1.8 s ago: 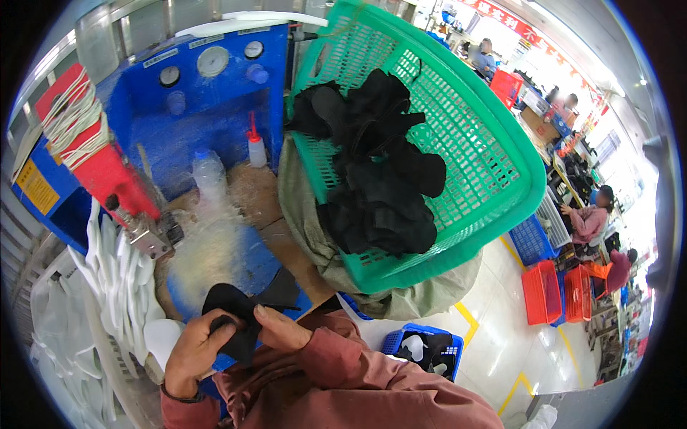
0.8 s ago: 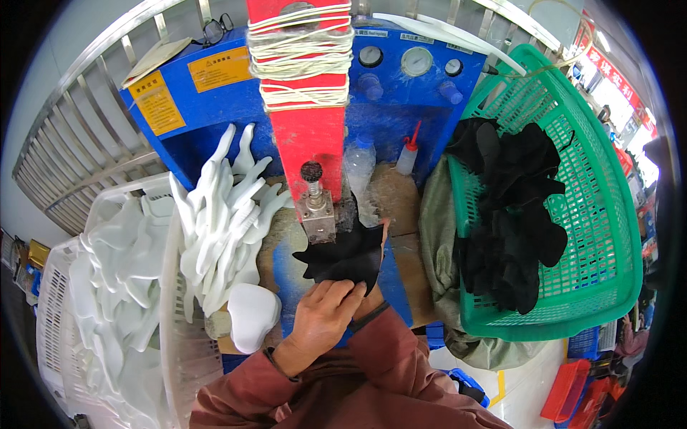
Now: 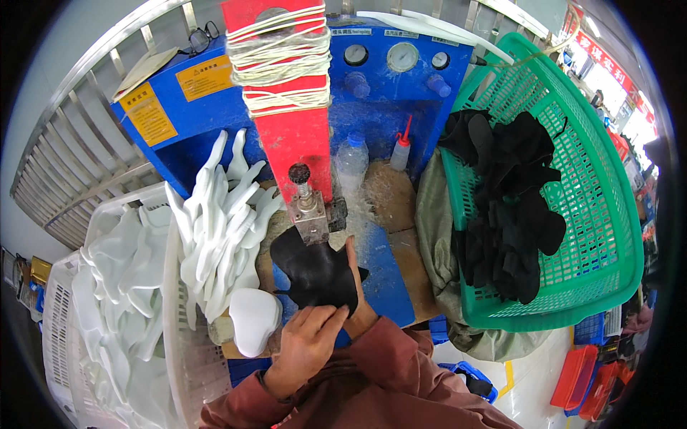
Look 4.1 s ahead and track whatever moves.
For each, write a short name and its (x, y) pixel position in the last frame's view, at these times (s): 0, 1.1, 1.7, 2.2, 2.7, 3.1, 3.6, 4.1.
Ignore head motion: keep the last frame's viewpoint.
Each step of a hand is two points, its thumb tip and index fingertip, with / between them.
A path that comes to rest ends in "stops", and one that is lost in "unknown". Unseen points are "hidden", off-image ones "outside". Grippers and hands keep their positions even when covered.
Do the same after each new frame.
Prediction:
black fabric shoe piece: (318, 272) (360, 262) (346, 269) (356, 276) (335, 278) (374, 280) (361, 303) (377, 321)
white foam pad: (253, 319) (253, 319) (253, 319) (253, 319) (261, 316) (261, 319) (308, 373) (350, 312)
left hand: (335, 325)/(345, 308) (360, 325)/(371, 307) (350, 321)/(362, 310) (264, 318)/(262, 301) (253, 306)/(250, 287) (251, 300)/(249, 292) (278, 334)/(277, 321) (329, 290)/(327, 277)
right hand: (347, 236)/(298, 239) (399, 235)/(350, 223) (384, 239)/(339, 225) (392, 244)/(344, 234) (363, 237)/(314, 237) (415, 246)/(360, 234) (397, 278)/(345, 269) (385, 291)/(342, 286)

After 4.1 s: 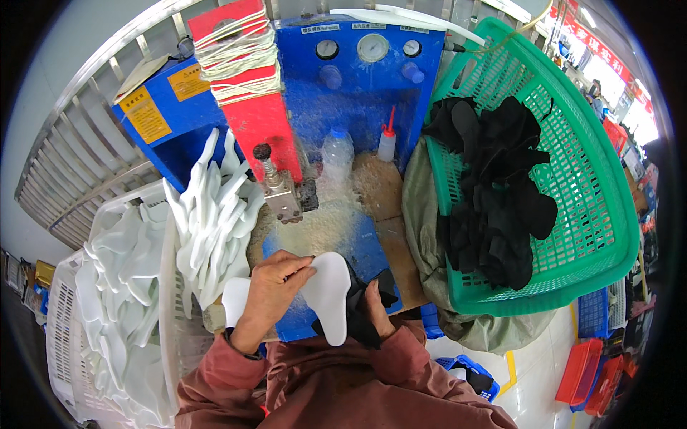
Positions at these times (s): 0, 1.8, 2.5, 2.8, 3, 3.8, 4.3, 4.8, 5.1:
black fabric shoe piece: (362, 306) (378, 316) (393, 316) (398, 309) (398, 309) (413, 358) (457, 391) hidden hidden
white foam pad: (328, 293) (344, 291) (364, 285) (369, 280) (368, 281) (393, 332) (462, 375) stops
left hand: (311, 273)/(309, 261) (313, 290)/(310, 285) (325, 283)/(317, 281) (326, 281)/(320, 274) (315, 283)/(304, 264) (413, 378)/(416, 361) (487, 239)/(502, 225) (484, 195)/(484, 193) (480, 228)/(490, 221)
right hand: (368, 276)/(328, 272) (383, 278)/(344, 276) (402, 276)/(352, 266) (402, 272)/(357, 262) (396, 273)/(354, 267) (428, 337)/(416, 335) (440, 386)/(441, 387) (422, 361)/(421, 352) (413, 343)/(414, 328)

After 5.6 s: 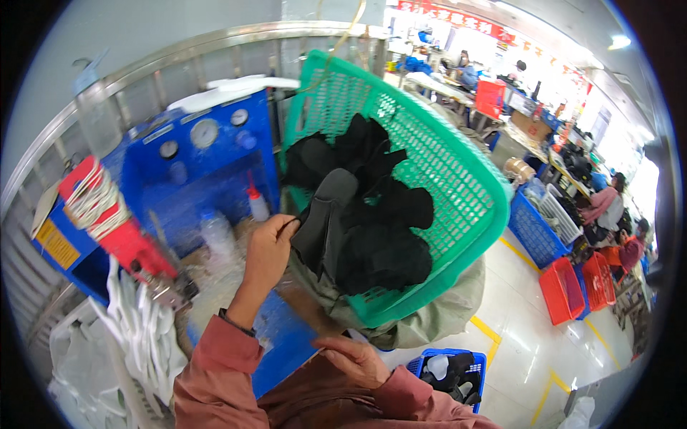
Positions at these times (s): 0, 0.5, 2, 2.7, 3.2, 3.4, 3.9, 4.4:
black fabric shoe piece: (323, 223) (259, 324) (266, 345) (242, 335) (235, 316) (227, 317) stops
left hand: (296, 222)/(293, 220) (250, 318)/(251, 312) (266, 353)/(275, 348) (271, 348)/(268, 339) (265, 350)/(261, 337) (258, 350)/(253, 338) (260, 346)/(250, 332) (255, 349)/(252, 341)
right hand: (326, 358)/(318, 342) (276, 340)/(269, 324) (284, 331)/(258, 339) (285, 312)/(243, 331) (269, 288)/(223, 296) (260, 288)/(213, 297) (253, 283)/(209, 292) (251, 281)/(211, 284)

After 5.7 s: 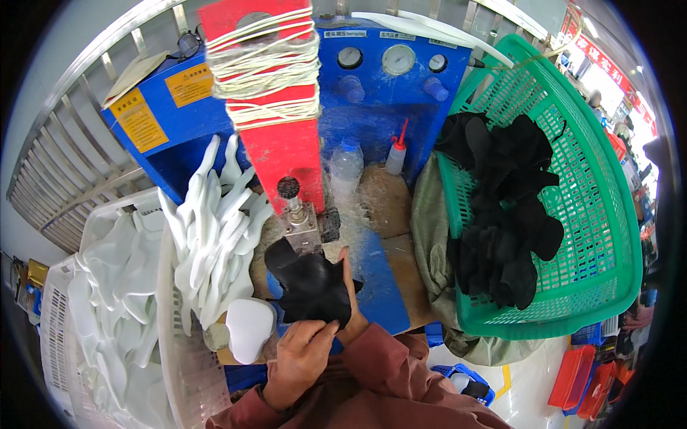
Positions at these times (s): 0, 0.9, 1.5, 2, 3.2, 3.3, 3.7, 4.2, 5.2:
black fabric shoe piece: (311, 283) (349, 282) (324, 277) (322, 287) (349, 272) (352, 276) (349, 299) (342, 317) (356, 326)
white foam pad: (250, 327) (250, 327) (250, 327) (250, 327) (250, 327) (250, 327) (252, 331) (286, 385) (342, 322)
left hand: (331, 334)/(336, 326) (356, 343)/(364, 331) (334, 328)/(340, 318) (340, 342)/(345, 334) (245, 316)/(243, 302) (244, 314)/(244, 300) (247, 313)/(251, 306) (245, 341)/(246, 334) (315, 293)/(315, 292)
right hand: (342, 248)/(293, 258) (389, 256)/(337, 253) (356, 242)/(311, 244) (354, 258)/(309, 259) (385, 237)/(338, 230) (390, 240)/(343, 232) (383, 268)/(336, 264) (376, 294)/(325, 293) (359, 303)/(329, 305)

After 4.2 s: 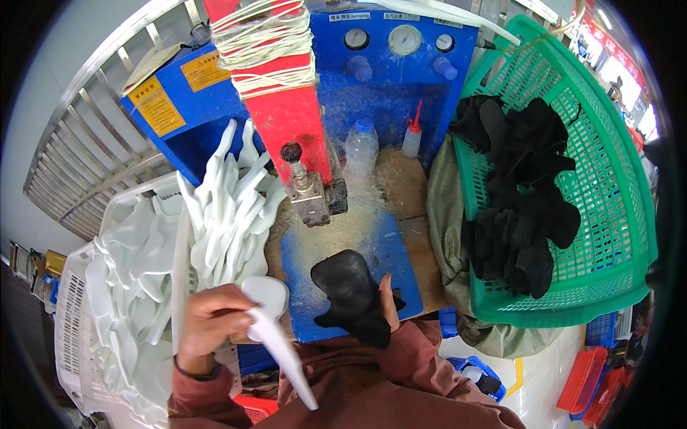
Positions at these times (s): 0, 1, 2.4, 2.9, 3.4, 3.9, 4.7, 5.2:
black fabric shoe piece: (353, 297) (368, 308) (364, 304) (368, 309) (389, 318) (388, 320) (385, 319) (371, 317)
white foam pad: (281, 352) (349, 297) (343, 286) (343, 286) (359, 291) (358, 294) (365, 288) (366, 288)
left hand: (252, 315)/(253, 307) (327, 271)/(327, 270) (340, 294)/(347, 272) (345, 302)/(357, 277) (333, 291)/(329, 284) (338, 289)/(331, 281) (332, 284)/(327, 281) (320, 276)/(314, 261)
right hand: (387, 274)/(337, 272) (372, 285)/(342, 286) (370, 280)/(341, 278) (363, 291)/(342, 278) (408, 280)/(366, 274) (406, 286)/(363, 274) (403, 281)/(357, 278) (377, 280)/(350, 276)

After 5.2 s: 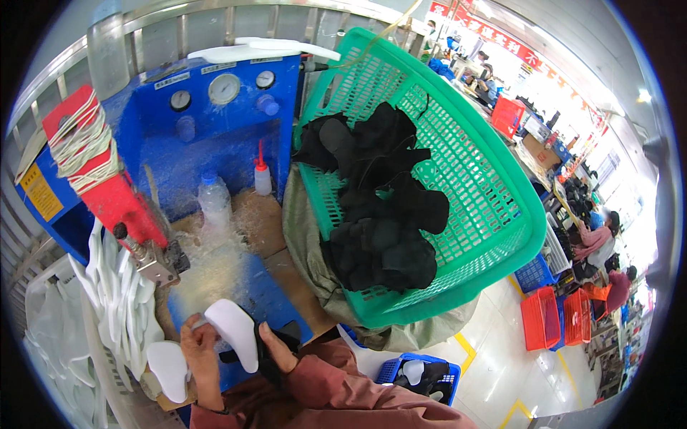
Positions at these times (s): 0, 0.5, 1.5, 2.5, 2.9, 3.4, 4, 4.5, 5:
black fabric shoe piece: (268, 354) (278, 340) (402, 410) hidden hidden hidden hidden hidden hidden
white foam pad: (235, 330) (235, 313) hidden hidden hidden hidden hidden hidden hidden
black fabric shoe piece: hidden hidden hidden (387, 258) (360, 196) (275, 274) (265, 313) (262, 338) (253, 348)
left hand: (208, 329)/(198, 317) (278, 353)/(253, 327) (322, 363)/(326, 349) (401, 255)/(402, 241) (350, 198)/(354, 205) (271, 303)/(273, 299) (255, 336)/(250, 317) (247, 335)/(240, 327) (225, 332)/(216, 324)
right hand: (258, 319)/(236, 322) (268, 326)/(259, 300) (411, 397)/(410, 397) (360, 367)/(357, 361) (354, 358)/(349, 347) (278, 327)/(281, 295) (275, 331)/(266, 309) (270, 337)/(263, 326) (309, 353)/(304, 339)

